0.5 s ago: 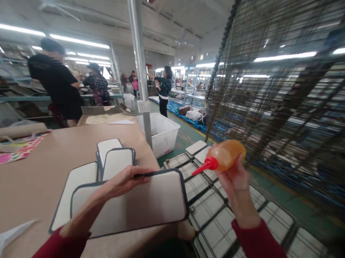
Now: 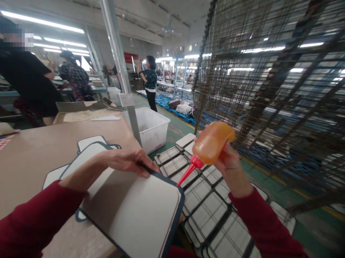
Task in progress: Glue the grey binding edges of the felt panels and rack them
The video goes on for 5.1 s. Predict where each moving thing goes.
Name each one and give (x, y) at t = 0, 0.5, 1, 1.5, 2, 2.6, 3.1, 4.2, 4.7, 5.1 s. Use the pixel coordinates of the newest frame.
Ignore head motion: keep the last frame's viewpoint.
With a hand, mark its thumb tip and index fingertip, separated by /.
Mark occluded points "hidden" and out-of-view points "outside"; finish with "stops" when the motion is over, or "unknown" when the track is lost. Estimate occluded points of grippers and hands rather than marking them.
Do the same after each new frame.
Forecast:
white felt panel with grey binding: (132, 208) (138, 235) (111, 241) (111, 238) (108, 239) (103, 241) (98, 236) (99, 223) (101, 217) (101, 214)
amber glue bottle with red nozzle: (211, 144) (210, 149) (200, 149) (189, 150) (185, 151) (187, 155) (188, 158) (187, 158) (188, 161) (187, 164)
left hand: (152, 179)/(160, 181) (151, 201)/(161, 203) (152, 201)/(149, 204) (147, 202)/(147, 205) (146, 206)/(149, 209) (140, 207)/(146, 209) (136, 196)/(140, 199) (135, 175)/(139, 179) (135, 171)/(137, 174) (134, 170)/(135, 172)
right hand: (228, 140)/(213, 128) (223, 146)/(208, 134) (211, 144)/(198, 136) (199, 146)/(186, 134) (195, 147)/(183, 133) (199, 152)/(186, 134) (198, 155)/(190, 141) (197, 156)/(191, 143) (197, 159)/(190, 143) (198, 162)/(189, 144)

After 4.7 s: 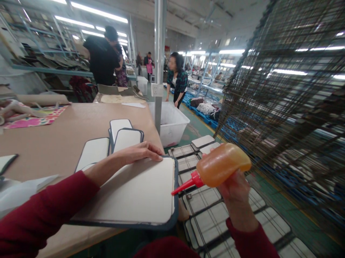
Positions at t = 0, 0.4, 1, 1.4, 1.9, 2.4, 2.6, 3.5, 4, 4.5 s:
white felt panel with grey binding: (127, 191) (127, 189) (128, 185) (130, 178) (128, 180) (127, 182) (128, 182) (127, 178) (129, 178) (139, 177)
amber glue bottle with red nozzle: (221, 166) (220, 168) (224, 169) (209, 173) (222, 138) (225, 146) (225, 149) (223, 156) (225, 158) (224, 151)
left hand: (162, 161)/(163, 164) (161, 159)/(161, 161) (156, 148)/(156, 149) (156, 141)/(156, 143) (160, 153)/(163, 157) (161, 154)/(165, 156) (161, 153)/(165, 156) (156, 147)/(160, 149) (153, 141)/(153, 141) (152, 141)/(149, 143)
right hand: (236, 167)/(225, 148) (237, 171)/(223, 148) (237, 173)/(234, 153) (224, 175)/(226, 159) (235, 139)/(235, 124) (239, 149)/(237, 127) (240, 153)/(237, 129) (238, 158)/(230, 137) (235, 162)/(238, 147) (232, 154)/(238, 142)

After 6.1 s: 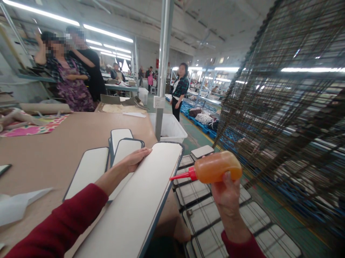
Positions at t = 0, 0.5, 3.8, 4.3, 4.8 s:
white felt panel with grey binding: (141, 197) (143, 196) hidden hidden (164, 158)
amber glue bottle with red nozzle: (216, 168) (216, 170) (223, 188) (216, 173) (192, 183)
right hand: (226, 170)/(225, 158) (227, 174)/(225, 162) (230, 192)/(235, 178) (228, 174)/(219, 168) (201, 180)/(192, 174)

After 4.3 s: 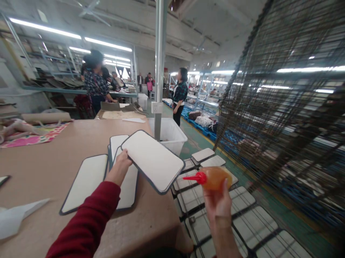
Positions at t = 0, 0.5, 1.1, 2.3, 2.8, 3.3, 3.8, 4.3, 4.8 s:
white felt panel with grey binding: hidden (162, 164) (158, 175) hidden (133, 202) (131, 204) (130, 203) (128, 202) (126, 203)
amber glue bottle with red nozzle: (215, 178) (190, 190) (179, 190) (233, 170) (234, 168) (233, 169) (229, 176) (229, 181) (230, 186)
right hand: (226, 179)/(217, 173) (200, 186)/(190, 180) (187, 186)/(179, 183) (246, 171)/(238, 161) (247, 172)/(244, 153) (247, 174)/(245, 154) (243, 181)/(239, 159) (242, 187)/(239, 161) (247, 194)/(237, 162)

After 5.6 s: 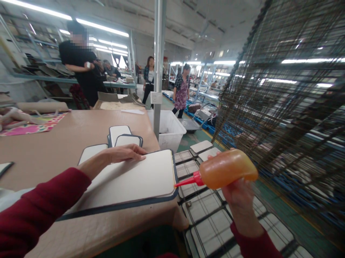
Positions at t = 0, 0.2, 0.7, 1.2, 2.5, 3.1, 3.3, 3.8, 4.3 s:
white felt panel with grey binding: (127, 181) (126, 182) (132, 184) (139, 183) (139, 185) (144, 184) (146, 183) (150, 176) (153, 168)
amber glue bottle with red nozzle: (226, 169) (226, 170) (229, 169) (222, 163) (208, 164) (207, 167) (206, 168) (206, 170) (205, 174)
left hand: (147, 160)/(152, 164) (146, 159)/(151, 163) (147, 158)/(151, 163) (147, 159)/(150, 164) (148, 155)/(150, 159) (151, 150)/(153, 155) (152, 148)/(153, 152) (154, 143)/(155, 147) (155, 138)/(156, 142)
right hand: (240, 176)/(235, 150) (239, 177)/(237, 154) (238, 176)/(239, 159) (228, 166)/(235, 156) (215, 167)/(220, 153) (214, 171)/(216, 156) (214, 171)/(215, 157) (213, 175)/(215, 159) (211, 178)/(215, 158)

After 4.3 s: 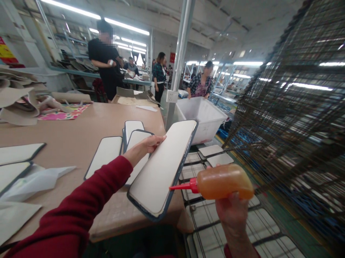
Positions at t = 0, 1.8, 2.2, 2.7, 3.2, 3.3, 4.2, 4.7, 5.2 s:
white felt panel with grey binding: (164, 166) (157, 163) (160, 164) (163, 164) (160, 167) (160, 169) (158, 173) (157, 179) (169, 178)
amber glue bottle with red nozzle: (223, 182) (235, 170) (281, 160) (269, 160) (239, 163) (240, 159) (229, 164) (229, 167) (217, 165)
left hand: (170, 137)/(170, 141) (162, 134)/(161, 136) (164, 145)/(165, 145) (167, 147)/(168, 147) (166, 145)/(165, 147) (167, 146)/(165, 148) (167, 147)/(166, 148) (165, 146)/(163, 147) (175, 147)/(168, 148)
right hand: (232, 188)/(234, 167) (255, 172)/(238, 160) (307, 167)/(297, 149) (285, 167)/(288, 152) (252, 166)/(253, 156) (252, 161)/(255, 153) (238, 166)/(240, 157) (239, 171)/(238, 160) (223, 165)/(229, 159)

